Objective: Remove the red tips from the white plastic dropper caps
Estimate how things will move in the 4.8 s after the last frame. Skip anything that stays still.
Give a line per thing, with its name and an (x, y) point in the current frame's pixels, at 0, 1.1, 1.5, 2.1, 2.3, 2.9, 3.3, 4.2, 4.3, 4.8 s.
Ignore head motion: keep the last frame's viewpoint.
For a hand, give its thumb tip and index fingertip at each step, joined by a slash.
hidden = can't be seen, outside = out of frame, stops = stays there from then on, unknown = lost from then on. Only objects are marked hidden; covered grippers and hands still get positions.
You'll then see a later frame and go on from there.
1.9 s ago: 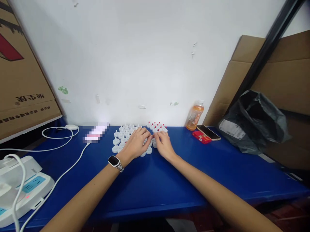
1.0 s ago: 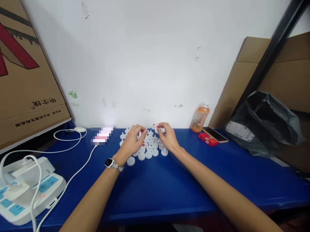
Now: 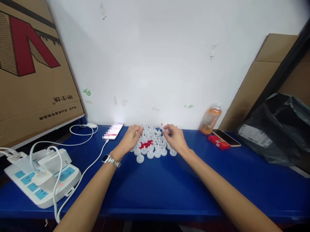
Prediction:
white plastic dropper cap: (166, 132) (150, 137) (150, 138) (150, 138) hidden hidden hidden hidden hidden hidden
white plastic dropper cap: hidden hidden hidden hidden hidden hidden hidden (170, 128) (168, 128) (161, 128)
small red dropper tip: hidden hidden hidden hidden hidden hidden hidden (169, 124) (167, 125) (158, 126)
left hand: (144, 128)/(142, 136) (145, 139)/(145, 136) (145, 136)/(145, 138) (147, 130)/(146, 130) (150, 132)/(149, 133) (148, 133)/(148, 134) (147, 135)/(145, 138) (155, 130)/(153, 132) (156, 129)/(155, 131) (151, 130)/(151, 132)
right hand: (164, 132)/(163, 130) (154, 139)/(153, 141) (157, 140)/(156, 142) (161, 135)/(158, 130) (154, 137)/(152, 132) (145, 137)/(146, 129) (159, 128)/(158, 128) (170, 128)/(169, 127) (168, 127)/(168, 126) (159, 127)/(157, 126)

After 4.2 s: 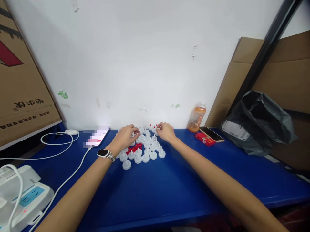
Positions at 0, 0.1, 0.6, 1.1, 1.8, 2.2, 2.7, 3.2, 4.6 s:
white plastic dropper cap: (158, 130) (157, 130) (148, 131) (146, 139) (142, 147) (146, 149) hidden hidden hidden
small red dropper tip: (157, 126) (155, 126) (145, 128) hidden hidden hidden hidden hidden hidden
left hand: (141, 133)/(140, 135) (143, 132)/(142, 134) (137, 133)/(137, 135) (132, 130)/(132, 139) (135, 141)/(135, 144) (135, 142)/(135, 145) (137, 141)/(136, 145) (139, 141)/(138, 145) (140, 138)/(140, 143)
right hand: (158, 129)/(158, 128) (156, 128)/(157, 127) (146, 129)/(144, 128) (147, 139)/(144, 136) (141, 144)/(140, 147) (146, 146)/(146, 149) (146, 145)/(146, 140) (144, 147)/(143, 139) (140, 143)/(138, 137)

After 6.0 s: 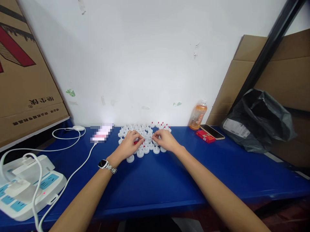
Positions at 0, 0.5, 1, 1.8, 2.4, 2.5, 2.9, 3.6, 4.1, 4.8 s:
white plastic dropper cap: hidden hidden hidden hidden (143, 134) (144, 135) (147, 136) (161, 129) hidden hidden
left hand: (145, 140)/(144, 143) (144, 139)/(143, 142) (144, 137)/(143, 141) (140, 130)/(139, 135) (141, 133)/(141, 136) (143, 134)/(142, 138) (144, 135)/(144, 142) (142, 137)/(141, 140) (142, 137)/(140, 143) (159, 131)/(156, 136)
right hand: (154, 138)/(153, 140) (159, 138)/(158, 140) (159, 141)/(158, 143) (153, 124)/(153, 122) (143, 136)/(139, 135) (143, 138)/(141, 135) (145, 138)/(143, 138) (159, 127)/(158, 127) (154, 129)/(154, 130) (164, 129)/(165, 128)

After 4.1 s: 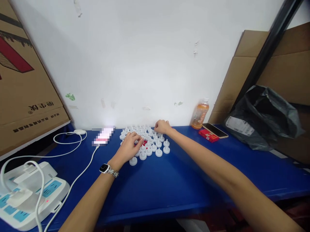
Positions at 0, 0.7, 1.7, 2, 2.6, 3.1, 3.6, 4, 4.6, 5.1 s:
white plastic dropper cap: hidden (168, 130) (149, 141) (149, 141) (147, 136) (123, 136) (124, 139) hidden hidden hidden
white plastic dropper cap: hidden hidden hidden hidden hidden hidden hidden hidden (170, 128) (157, 134)
small red dropper tip: hidden hidden hidden hidden hidden hidden hidden hidden (170, 124) (155, 132)
left hand: (144, 139)/(142, 145) (161, 132)/(159, 137) (145, 135)/(145, 143) (142, 131)/(140, 142) (130, 135)/(132, 136) (120, 142)/(120, 141) (120, 144)/(121, 144) (121, 140)/(122, 142) (170, 129)/(169, 132) (156, 133)/(155, 134)
right hand: (155, 130)/(155, 130) (166, 129)/(167, 129) (149, 141)/(147, 141) (152, 141)/(149, 141) (145, 135)/(145, 136) (126, 137)/(124, 138) (125, 139)/(123, 141) (130, 133)/(131, 134) (172, 129)/(174, 127) (156, 136)/(153, 134)

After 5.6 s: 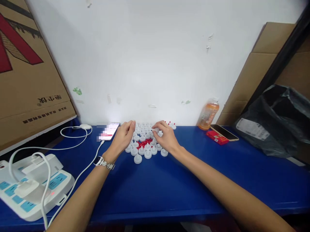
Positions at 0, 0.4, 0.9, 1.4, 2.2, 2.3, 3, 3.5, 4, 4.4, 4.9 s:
white plastic dropper cap: (157, 132) (151, 130) (137, 134) (138, 134) hidden hidden hidden hidden hidden hidden hidden
white plastic dropper cap: hidden hidden hidden hidden (169, 125) (170, 125) (154, 134) (154, 133) (158, 147) (167, 152) hidden
white plastic dropper cap: hidden (170, 151) (169, 151) (168, 151) (192, 149) (195, 154) (195, 154) (195, 154) (195, 154) hidden hidden
small red dropper tip: hidden hidden hidden hidden (170, 121) (170, 121) (153, 131) hidden hidden hidden hidden
left hand: (136, 125)/(135, 133) (137, 133)/(139, 134) (133, 134)/(134, 136) (134, 133)/(135, 135) (160, 127)/(160, 130) (164, 126)/(164, 129) (152, 130)/(150, 133) (142, 126)/(142, 135) (146, 136)/(145, 139) (158, 141)/(156, 144) (176, 130)/(174, 132)
right hand: (155, 131)/(151, 129) (149, 130)/(148, 130) (137, 132)/(136, 133) (138, 132)/(139, 135) (171, 124)/(170, 126) (170, 125)/(170, 124) (153, 133)/(150, 132) (154, 135)/(150, 131) (157, 146)/(155, 148) (172, 143)/(172, 136) (173, 130)/(171, 125)

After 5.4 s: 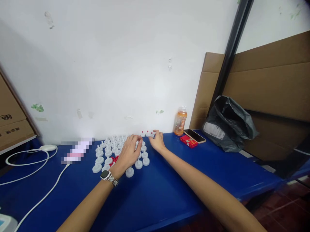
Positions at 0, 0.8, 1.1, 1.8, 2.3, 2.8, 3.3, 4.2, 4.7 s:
white plastic dropper cap: (152, 135) (125, 150) (123, 150) (139, 144) (134, 143) (136, 146) (132, 146) (134, 147) hidden
small red dropper tip: (152, 132) (122, 147) hidden hidden hidden hidden hidden hidden hidden
left hand: (142, 141)/(143, 141) (122, 150)/(123, 153) (120, 149)/(122, 152) (117, 149)/(118, 151) (132, 149)/(131, 150) (129, 149)/(128, 151) (130, 149)/(128, 152) (131, 148)/(130, 151) (132, 147)/(130, 149)
right hand: (149, 137)/(153, 131) (124, 152)/(120, 148) (123, 152)/(119, 148) (137, 141)/(136, 140) (134, 141)/(133, 142) (134, 144)/(136, 147) (129, 144)/(131, 146) (135, 146)/(134, 148) (138, 141)/(139, 137)

